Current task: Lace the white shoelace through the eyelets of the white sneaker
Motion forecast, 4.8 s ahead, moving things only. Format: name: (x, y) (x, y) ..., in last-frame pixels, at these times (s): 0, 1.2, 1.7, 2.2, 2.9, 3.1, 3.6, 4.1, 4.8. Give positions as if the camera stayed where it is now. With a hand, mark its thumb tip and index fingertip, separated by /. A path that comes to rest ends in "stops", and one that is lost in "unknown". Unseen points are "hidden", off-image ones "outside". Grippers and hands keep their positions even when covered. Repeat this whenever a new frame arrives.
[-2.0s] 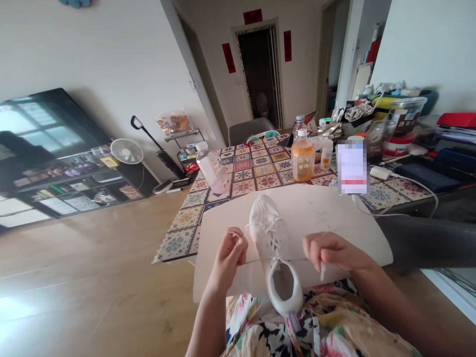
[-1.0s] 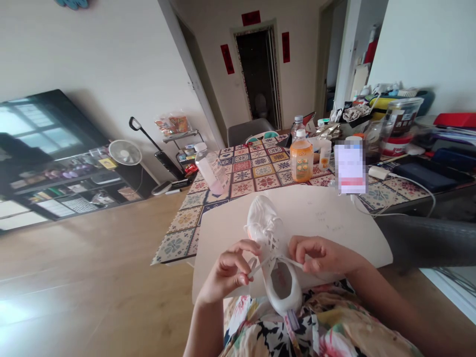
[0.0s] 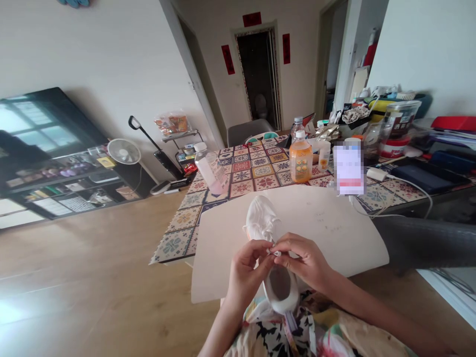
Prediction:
white shoelace: (274, 252) (273, 250) (273, 255) (272, 254) (273, 258) (273, 261) (279, 263) (276, 260) (274, 257)
left hand: (275, 256)/(271, 250) (269, 256)/(269, 257) (270, 253)/(268, 255) (265, 245)/(255, 245) (259, 241)/(253, 236) (269, 267)/(264, 256) (271, 269)/(275, 269) (273, 270)/(269, 274) (187, 318)/(202, 323)
right hand: (275, 259)/(269, 258) (277, 260)/(271, 250) (274, 261)/(276, 263) (282, 277)/(285, 283) (284, 272)/(284, 275) (284, 268)/(285, 273) (288, 264)/(282, 265) (283, 266)/(282, 271) (338, 239)/(335, 261)

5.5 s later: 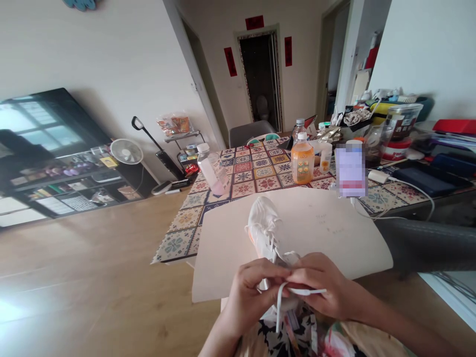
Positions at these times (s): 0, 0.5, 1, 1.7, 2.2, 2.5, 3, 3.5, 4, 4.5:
white shoelace: (283, 278) (288, 269) (281, 266) (279, 247) (274, 256) stops
left hand: (291, 288)/(292, 277) (292, 293)/(290, 302) (277, 277)/(278, 282) (226, 229)/(222, 239) (228, 231)/(221, 239) (247, 246)/(250, 238) (262, 273)/(257, 278) (261, 248)/(263, 257) (278, 261)/(273, 250) (279, 259)/(275, 263)
right hand: (291, 291)/(283, 291) (302, 271)/(304, 277) (289, 277)/(283, 276) (331, 230)/(328, 237) (350, 287)/(350, 288) (297, 249)/(302, 264) (302, 279)/(304, 278) (289, 252)/(287, 258) (280, 255)/(277, 258) (280, 257)/(285, 261)

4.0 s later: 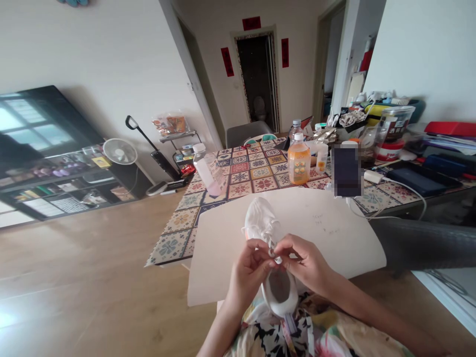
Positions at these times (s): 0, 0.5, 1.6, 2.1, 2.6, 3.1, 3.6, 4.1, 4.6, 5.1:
left hand: (275, 262)/(270, 251) (275, 260)/(272, 265) (272, 257)/(272, 261) (265, 247)/(262, 250) (261, 240)/(258, 234) (269, 266)/(270, 267) (265, 266)/(270, 262) (274, 272)/(271, 281) (270, 280)/(268, 288) (217, 321)/(217, 327)
right hand: (276, 256)/(274, 260) (276, 259)/(281, 262) (276, 263)/(273, 259) (278, 282)/(281, 290) (279, 287)/(288, 295) (279, 268)/(283, 274) (286, 254)/(284, 259) (281, 267)/(280, 270) (281, 267)/(282, 274) (359, 245)/(348, 255)

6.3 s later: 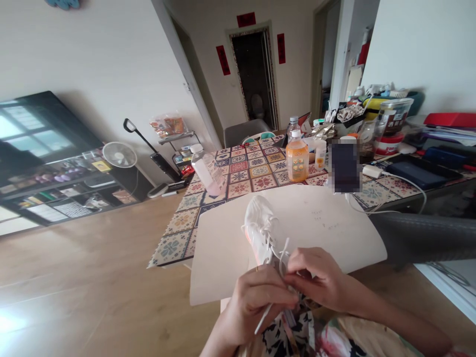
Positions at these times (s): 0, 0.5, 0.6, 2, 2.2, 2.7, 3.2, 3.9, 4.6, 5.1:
white shoelace: (281, 270) (275, 278) (275, 277) (275, 266) (270, 250) (271, 257) (271, 254) stops
left hand: (290, 302)/(300, 308) (279, 283)/(282, 290) (277, 281)/(280, 288) (272, 271)/(267, 278) (247, 247)/(243, 258) (220, 230)/(212, 239) (253, 266)/(254, 242) (251, 265)/(255, 276) (272, 255)/(267, 243) (240, 248)/(240, 241)
right hand: (288, 278)/(289, 283) (280, 303)/(282, 299) (281, 297)/(279, 288) (282, 289)/(280, 286) (303, 255)/(310, 274) (339, 256)/(342, 255) (287, 262)/(293, 259) (295, 256)/(293, 258) (272, 255)/(274, 256) (275, 251)/(277, 255)

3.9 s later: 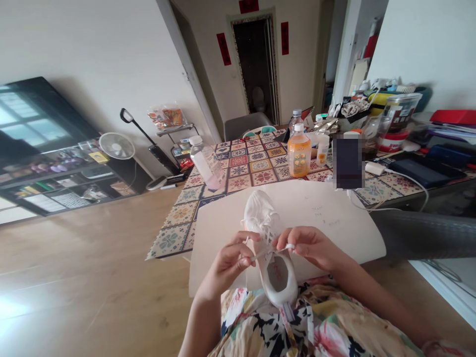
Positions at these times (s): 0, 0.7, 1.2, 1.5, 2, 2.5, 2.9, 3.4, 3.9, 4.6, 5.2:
white shoelace: (271, 248) (271, 247) (269, 247) (272, 249) (273, 250) (273, 247) (271, 246) (273, 251) (272, 254) (277, 260) (276, 258)
left hand: (251, 260)/(254, 271) (271, 251)/(267, 238) (238, 243)/(239, 236) (262, 252)/(266, 240) (272, 253)/(269, 259) (271, 252)/(273, 252) (272, 249)/(269, 249) (265, 237)/(259, 233) (264, 233)/(255, 229) (269, 263)/(270, 257) (273, 263)/(271, 264)
right hand: (296, 252)/(293, 254) (271, 251)/(273, 251) (275, 246)/(276, 251) (275, 247)/(275, 254) (277, 243)/(278, 240) (273, 248)/(272, 252) (277, 252)/(272, 249) (282, 270)/(283, 280) (281, 275)/(284, 286) (333, 328)/(329, 323) (282, 262)/(276, 261)

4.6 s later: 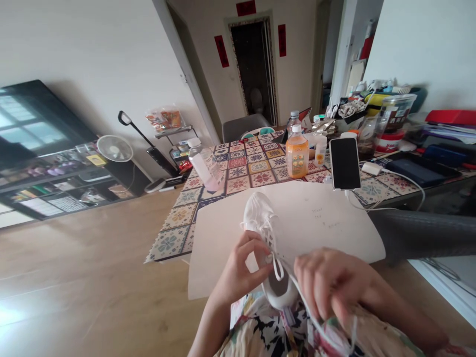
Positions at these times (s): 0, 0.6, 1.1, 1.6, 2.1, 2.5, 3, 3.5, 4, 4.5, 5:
white shoelace: (277, 261) (275, 259) (271, 260) (272, 252) (279, 264) (279, 266) (280, 271) (269, 247) (270, 253) stops
left hand: (269, 263)/(270, 258) (272, 264)/(270, 265) (238, 284)/(242, 288) (252, 307)/(258, 323) (286, 276)/(280, 283) (286, 282)/(292, 285) (282, 274)/(281, 277) (216, 222)/(210, 231) (227, 227)/(224, 231) (260, 256)/(254, 264) (248, 282)/(242, 279)
right hand: (332, 328)/(328, 323) (282, 263)/(276, 262) (297, 272)/(300, 274) (330, 220)/(325, 231) (292, 275)/(281, 278) (286, 270)/(283, 271) (288, 284)/(279, 284) (328, 218)/(327, 230) (313, 260)/(318, 268) (291, 261)/(297, 267) (299, 274)/(300, 267)

